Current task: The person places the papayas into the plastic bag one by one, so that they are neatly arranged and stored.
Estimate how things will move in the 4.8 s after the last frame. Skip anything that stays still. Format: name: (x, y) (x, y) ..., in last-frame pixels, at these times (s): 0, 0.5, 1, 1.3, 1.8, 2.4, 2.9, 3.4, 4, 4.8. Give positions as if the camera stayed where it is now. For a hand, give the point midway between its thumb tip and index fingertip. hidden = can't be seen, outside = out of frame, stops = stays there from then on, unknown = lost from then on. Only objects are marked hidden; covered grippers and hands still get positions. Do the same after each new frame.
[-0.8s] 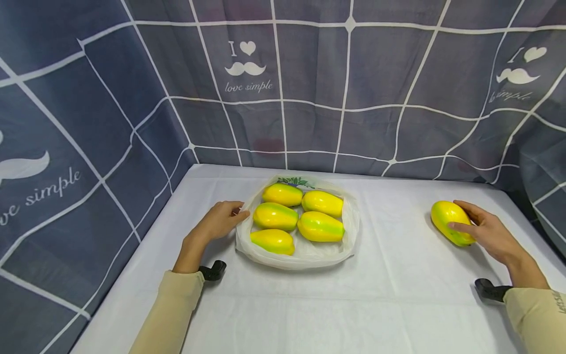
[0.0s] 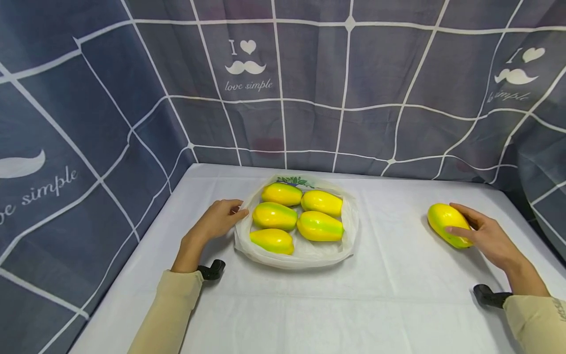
yellow-green papaya: (449, 225) (444, 228) (430, 229) (420, 229) (386, 228) (347, 229) (318, 232) (317, 250) stops
right hand: (451, 215) (446, 218) (433, 222) (421, 222) (384, 228) (347, 231) (316, 238) (311, 255) (312, 257) (318, 246)

